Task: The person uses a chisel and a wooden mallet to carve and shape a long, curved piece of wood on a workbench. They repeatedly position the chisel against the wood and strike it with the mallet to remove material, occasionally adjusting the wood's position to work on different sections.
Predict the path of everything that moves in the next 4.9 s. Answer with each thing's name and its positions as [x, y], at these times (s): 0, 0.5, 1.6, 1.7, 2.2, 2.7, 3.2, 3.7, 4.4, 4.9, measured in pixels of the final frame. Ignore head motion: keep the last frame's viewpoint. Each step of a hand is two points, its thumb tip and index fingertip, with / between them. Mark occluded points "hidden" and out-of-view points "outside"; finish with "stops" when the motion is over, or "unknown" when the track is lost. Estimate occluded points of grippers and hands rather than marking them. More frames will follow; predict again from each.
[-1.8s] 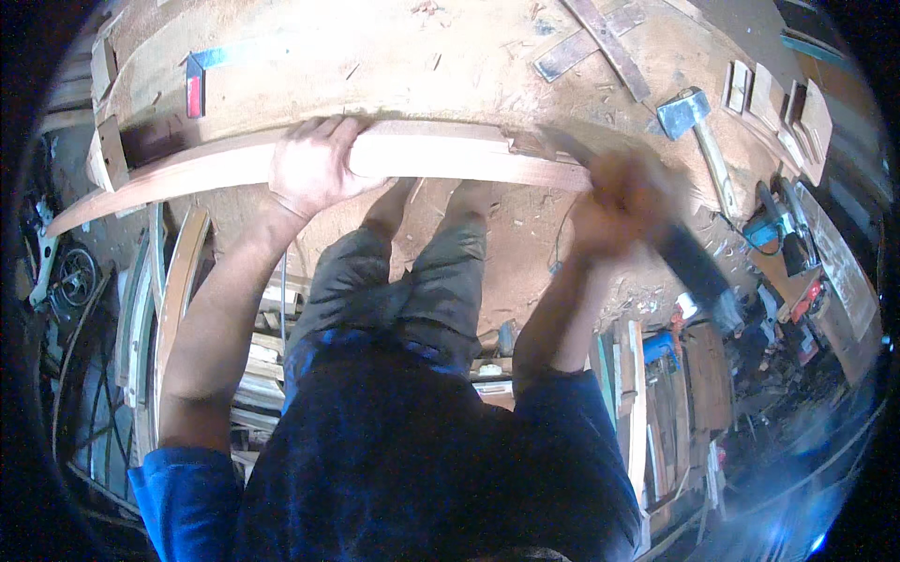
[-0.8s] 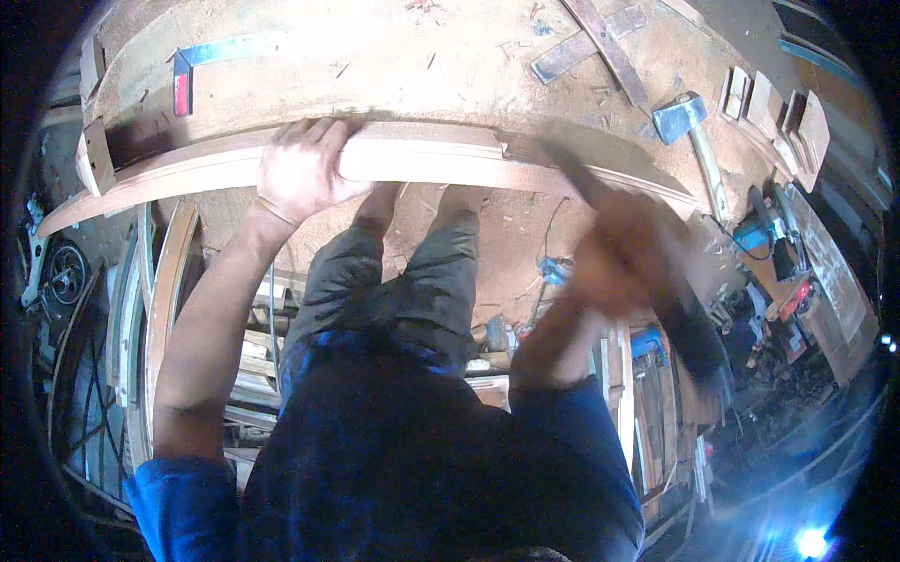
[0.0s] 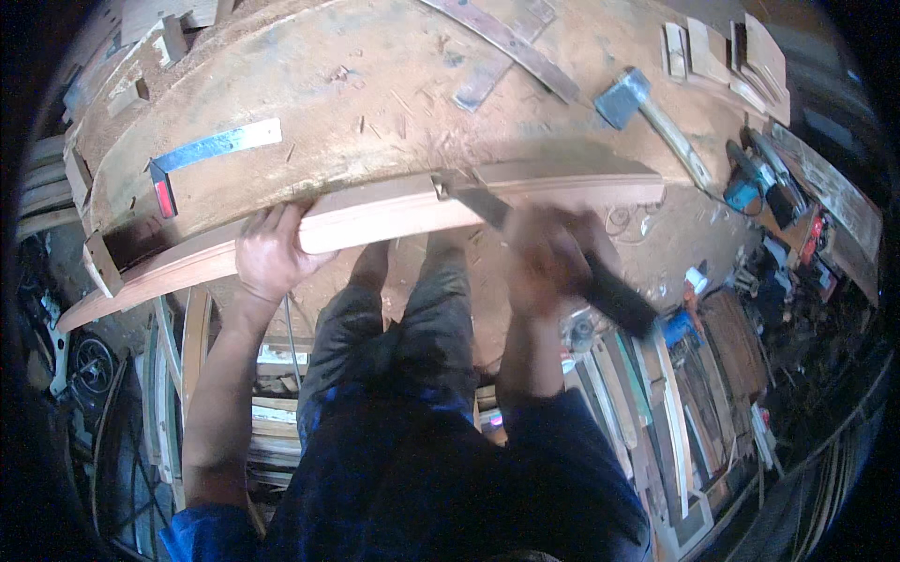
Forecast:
long curved wooden plank: [330, 222] [329, 222] [337, 220] [335, 217] [333, 211] [319, 201] [313, 217] [317, 209] [312, 224] [304, 223]
blue-handled chisel: [551, 253] [548, 242] [519, 228] [547, 239] [476, 206] [605, 183] [575, 184] [557, 192] [601, 208] [537, 207]
left hand: [334, 240]/[308, 204] [336, 235]/[309, 201] [336, 237]/[306, 204] [338, 238]/[307, 205] [341, 237]/[310, 200] [283, 263]/[279, 200] [290, 263]/[256, 225] [288, 260]/[260, 223] [469, 223]/[461, 202] [581, 205]/[565, 189]
right hand: [556, 208]/[531, 234] [500, 204]/[493, 210] [523, 209]/[523, 232] [537, 209]/[535, 231] [484, 166]/[485, 165] [595, 195]/[612, 161] [580, 197]/[598, 153] [557, 203]/[566, 148] [583, 210]/[592, 177] [665, 134]/[674, 112]

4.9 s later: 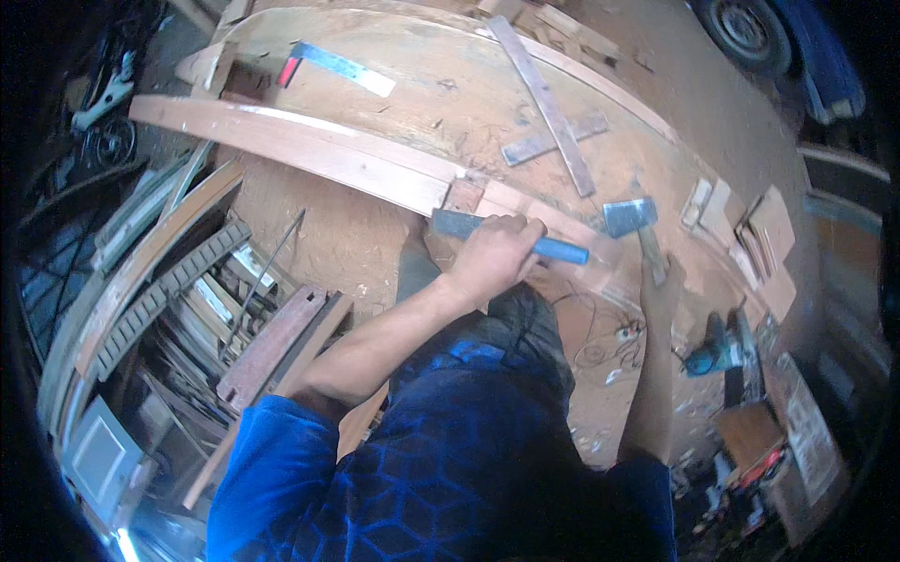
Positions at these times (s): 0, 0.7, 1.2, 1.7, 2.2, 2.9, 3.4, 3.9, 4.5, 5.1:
blue-handled chisel: [506, 237] [506, 245] [509, 266] [500, 249] [499, 253] [492, 248] [491, 239] [486, 234] [441, 212] [466, 221]
wooden-handled hatchet used as a mallet: [644, 242] [650, 254] [643, 326] [637, 341] [585, 347] [589, 340] [571, 315] [639, 332] [561, 337] [572, 275]
left hand: [538, 256]/[533, 238] [537, 269]/[533, 252] [538, 282]/[543, 271] [530, 276]/[529, 262] [532, 281]/[510, 266] [516, 273]/[516, 261] [519, 267]/[520, 254] [518, 252]/[511, 237] [471, 210]/[455, 210] [499, 221]/[485, 219]
right hand: [648, 261]/[667, 249] [646, 287]/[657, 280] [624, 332]/[628, 324] [610, 345]/[610, 340] [559, 343]/[566, 335] [556, 329]/[554, 332] [547, 324]/[549, 327] [612, 332]/[615, 339] [478, 308]/[500, 293] [542, 287]/[562, 296]

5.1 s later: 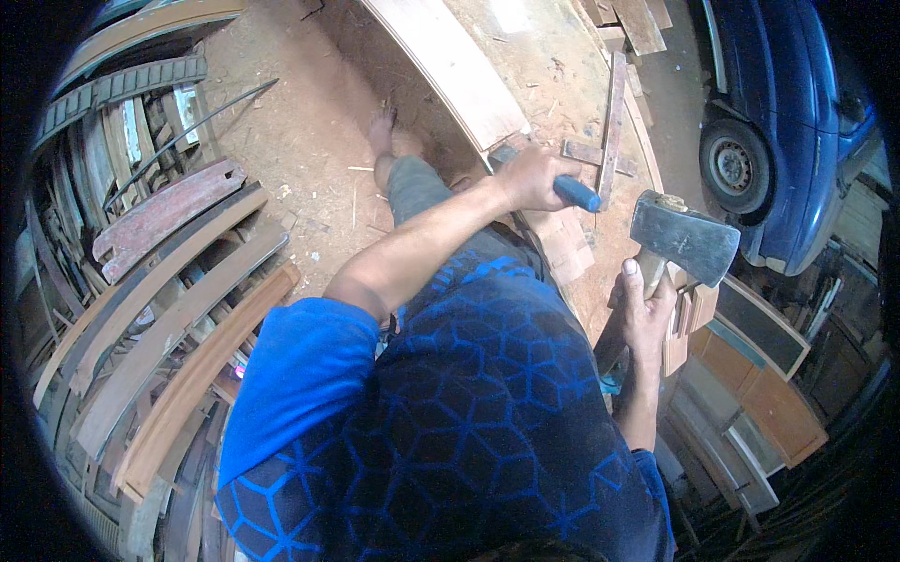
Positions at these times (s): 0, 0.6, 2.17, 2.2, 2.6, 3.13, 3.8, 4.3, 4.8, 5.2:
blue-handled chisel: [544, 177] [532, 169] [566, 221] [566, 222] [551, 211] [544, 204] [544, 206] [542, 194] [534, 193] [546, 186]
wooden-handled hatchet used as a mallet: [657, 261] [625, 226] [647, 287] [646, 288] [617, 305] [590, 306] [601, 353] [570, 290] [573, 295] [584, 294]
left hand: [575, 195]/[563, 186] [554, 184]/[544, 173] [586, 252]/[588, 231] [583, 252]/[587, 232] [564, 240]/[569, 229] [552, 238]/[556, 224] [556, 235]/[555, 224] [553, 232]/[555, 219] [550, 225]/[552, 212] [563, 225]/[565, 212]
right hand: [627, 261]/[626, 274] [602, 243]/[606, 240] [621, 287]/[618, 290] [621, 287]/[618, 291] [606, 300]/[593, 306] [583, 300]/[563, 303] [586, 338]/[571, 334] [558, 284]/[540, 289] [562, 289]/[546, 293] [574, 288]/[557, 296]

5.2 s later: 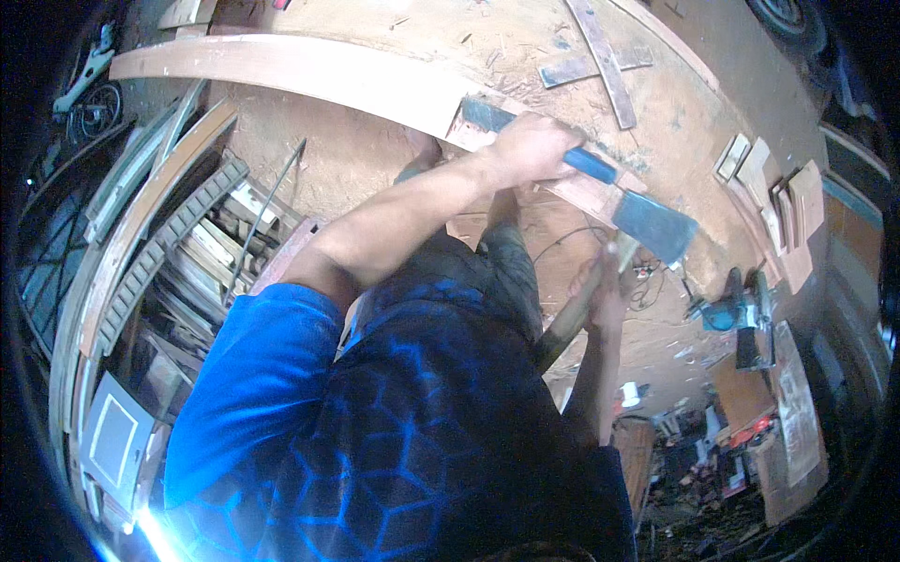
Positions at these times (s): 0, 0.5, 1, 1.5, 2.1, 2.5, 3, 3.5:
blue-handled chisel: [534, 139] [413, 81] [399, 82] [403, 82] [414, 75] [409, 95] [428, 84] [430, 82]
wooden-handled hatchet used as a mallet: [630, 247] [725, 229] [296, 31] [289, 34] [319, 32] [243, 47] [328, 62] [328, 52]
left hand: [575, 173]/[572, 156] [399, 37]/[415, 59] [388, 50]/[404, 72] [388, 52]/[411, 69] [402, 49]/[423, 67] [394, 58]/[415, 76] [417, 53]/[436, 72] [419, 48]/[438, 67]
right hand: [612, 246]/[598, 259] [702, 223]/[688, 244] [291, 73]/[350, 48] [235, 98]/[270, 54] [289, 86]/[320, 38] [204, 96]/[236, 61] [317, 86]/[359, 40] [319, 75]/[364, 32]

